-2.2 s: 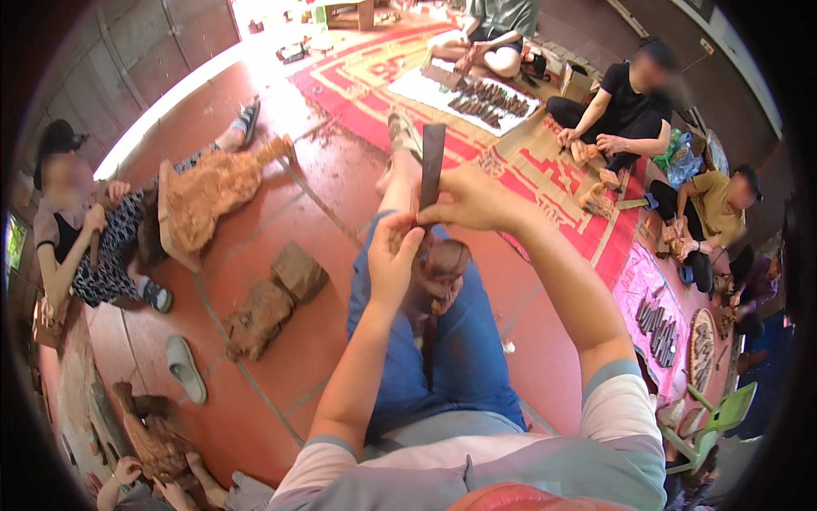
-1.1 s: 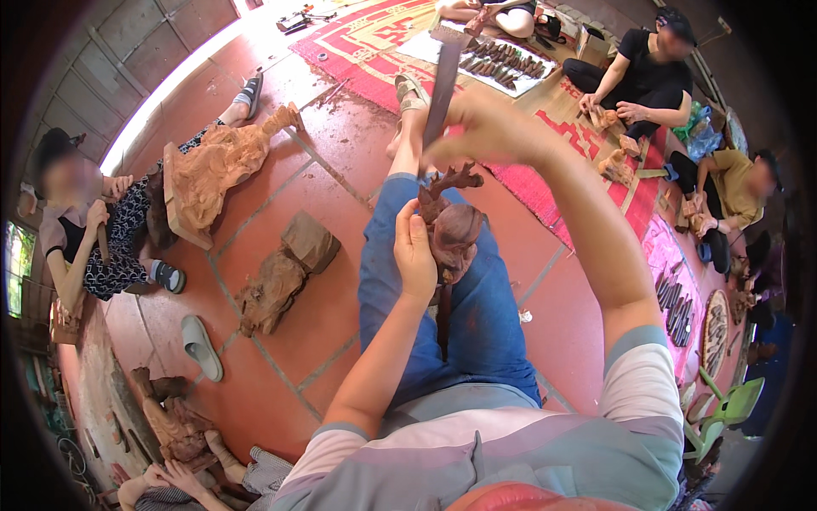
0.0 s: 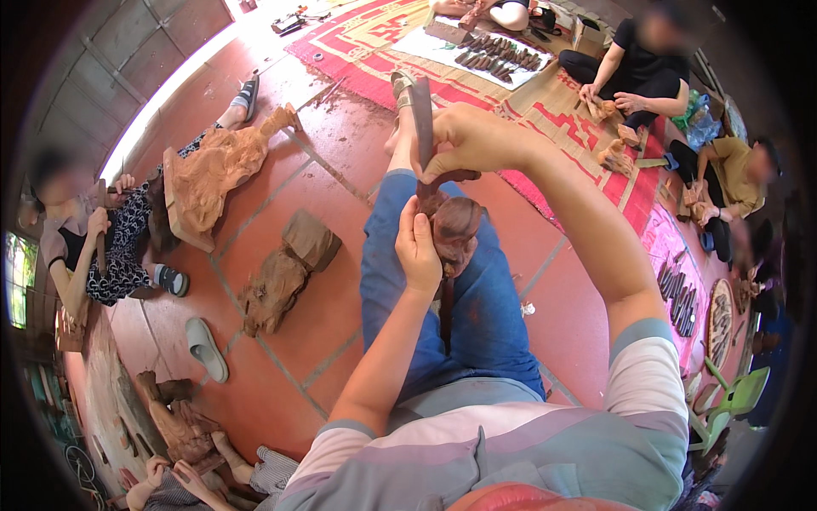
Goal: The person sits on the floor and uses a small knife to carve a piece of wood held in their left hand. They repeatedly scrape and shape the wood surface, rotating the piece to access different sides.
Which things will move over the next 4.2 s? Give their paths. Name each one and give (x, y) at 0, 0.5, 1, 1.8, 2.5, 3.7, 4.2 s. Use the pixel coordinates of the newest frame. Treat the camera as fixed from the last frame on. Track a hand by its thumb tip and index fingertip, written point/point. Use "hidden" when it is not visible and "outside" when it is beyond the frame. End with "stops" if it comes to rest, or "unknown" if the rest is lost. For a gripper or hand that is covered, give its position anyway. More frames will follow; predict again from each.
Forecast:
flat steel carving knife: (423, 132) (465, 72) (422, 137) (437, 107) (454, 61) (397, 130) (407, 90)
right hand: (432, 166)/(429, 155) (437, 134)/(428, 123) (434, 168)/(425, 160) (429, 140)/(422, 132) (428, 114)/(423, 102) (413, 159)/(407, 146) (413, 129)/(413, 115)

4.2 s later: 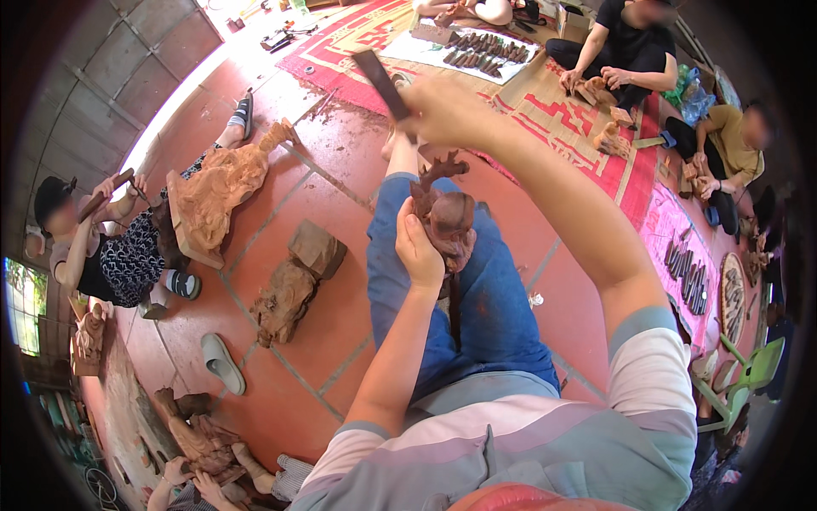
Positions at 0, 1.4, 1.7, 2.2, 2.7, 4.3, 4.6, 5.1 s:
flat steel carving knife: (389, 95) (375, 132) (372, 134) (381, 91) (375, 140) (393, 110) (408, 86) (404, 117)
right hand: (398, 131)/(398, 118) (394, 156)/(395, 144) (395, 166)/(395, 153) (395, 137)/(398, 126) (391, 169)/(394, 156) (404, 148)/(400, 135) (405, 129)/(395, 118) (418, 170)/(413, 162)

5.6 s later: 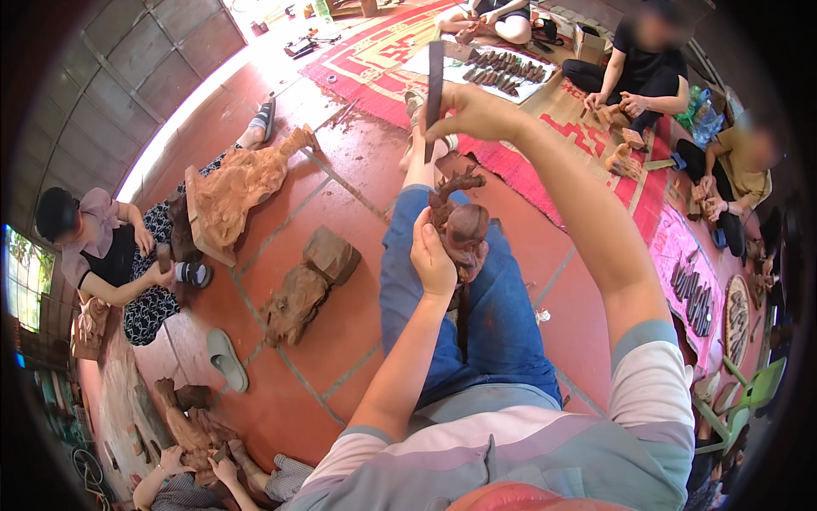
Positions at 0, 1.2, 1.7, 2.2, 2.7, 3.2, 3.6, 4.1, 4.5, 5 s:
flat steel carving knife: (433, 98) (421, 126) (432, 118) (558, 149) (577, 269) (576, 275) (579, 281) (538, 187) (524, 172) (536, 208)
dark brown carved wooden figurine: (462, 234) (460, 234) (460, 235) (466, 234) (462, 234) (462, 234) (454, 231) (484, 224) (480, 225) (470, 222)
left hand: (426, 225)/(429, 208) (424, 226)/(428, 208) (424, 227)/(426, 210) (430, 223)/(432, 208) (429, 258)/(419, 238) (440, 299)/(434, 273) (465, 261)/(417, 199) (488, 251)/(461, 222) stops
right hand: (426, 139)/(420, 130) (430, 163)/(427, 160) (431, 163)/(423, 156) (536, 153)/(538, 146) (561, 263)/(562, 259) (553, 269)/(554, 264) (557, 270)/(557, 261) (496, 192)/(496, 181) (480, 175)/(480, 171) (482, 211)/(479, 198)

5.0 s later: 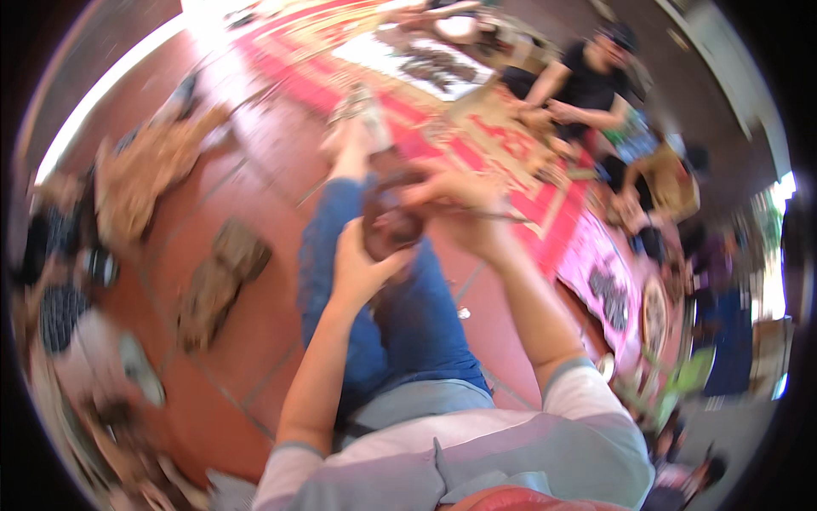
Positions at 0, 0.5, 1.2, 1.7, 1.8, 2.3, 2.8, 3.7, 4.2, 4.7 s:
flat steel carving knife: (475, 212) (454, 200) (420, 211) (451, 207) (433, 197) (446, 197) (460, 174) (457, 168) (442, 200) (447, 200)
dark brown carved wooden figurine: (392, 220) (357, 240) (357, 248) (374, 233) (378, 233) (382, 231) (380, 229) (383, 226) (376, 230) (371, 232)
left hand: (410, 253)/(381, 222) (370, 255)/(343, 213) (371, 253)/(340, 211) (389, 254)/(365, 224) (392, 254)/(366, 223) (393, 256)/(367, 222) (392, 254)/(366, 223) (392, 254)/(366, 218) (389, 253)/(365, 223) (382, 256)/(356, 220)
right hand: (414, 212)/(414, 198) (404, 189)/(410, 183) (387, 210)/(395, 203) (404, 203)/(407, 192) (399, 201)/(403, 189) (401, 196)/(407, 188) (410, 174)/(415, 171) (408, 159)/(417, 156) (404, 200)/(406, 193) (402, 203)/(406, 196)

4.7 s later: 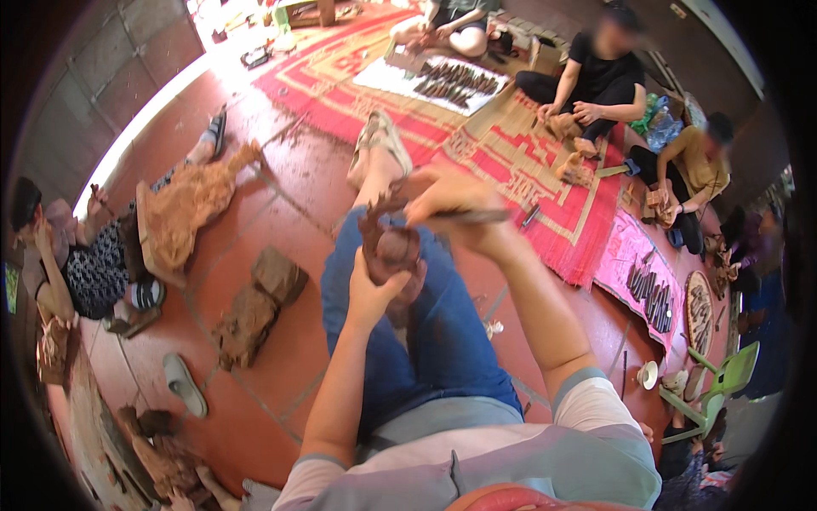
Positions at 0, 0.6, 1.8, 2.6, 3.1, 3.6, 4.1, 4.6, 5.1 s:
flat steel carving knife: (454, 217) (438, 220) (535, 269) (490, 301) (484, 315) (494, 314) (422, 301) (424, 313) (420, 310)
dark brown carved wooden figurine: (394, 253) (390, 255) (397, 257) (396, 258) (396, 258) (390, 253) (377, 255) (371, 260) (369, 259)
left hand: (405, 274)/(381, 242) (401, 273)/(378, 243) (380, 215)/(386, 207) (392, 372)/(390, 348) (394, 289)/(340, 214) (411, 272)/(364, 250) (379, 283)/(360, 253) (370, 291)/(349, 258) (354, 286)/(340, 260)
right hand: (412, 223)/(414, 216) (407, 225)/(407, 221) (517, 265)/(524, 263) (471, 302)/(477, 298) (466, 308)/(469, 306) (479, 309)/(481, 306) (402, 294)/(402, 282) (404, 310)/(406, 297) (397, 304)/(401, 291)

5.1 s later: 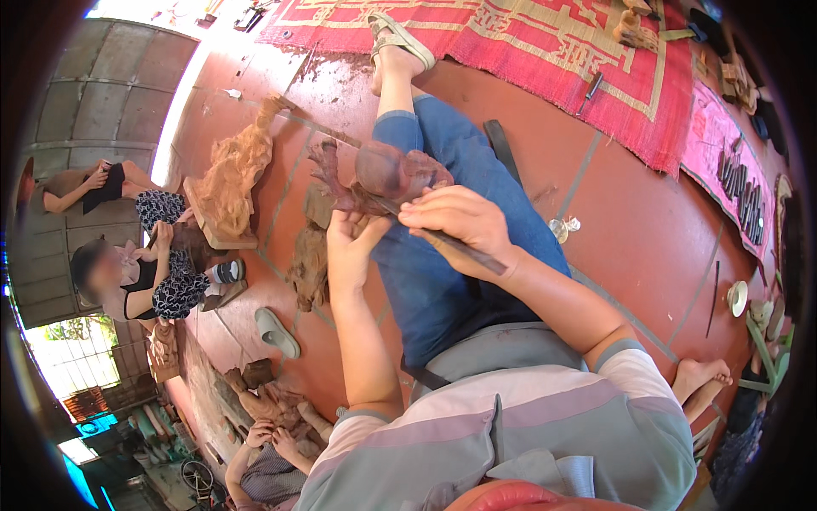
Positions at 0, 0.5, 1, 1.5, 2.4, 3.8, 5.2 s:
flat steel carving knife: (440, 235) (428, 244) (439, 252) (437, 250) (460, 240) (466, 237) (454, 246)
left hand: (378, 213)/(360, 187) (295, 191)/(334, 147) (294, 195)/(349, 146) (308, 192)/(351, 147) (295, 199)/(328, 145) (303, 190)/(348, 137) (305, 192)/(347, 143)
right hand: (414, 232)/(408, 219) (406, 235)/(395, 221) (419, 245)/(403, 232) (416, 240)/(407, 231) (429, 239)/(430, 230) (433, 235)/(433, 228) (424, 239)/(423, 233)

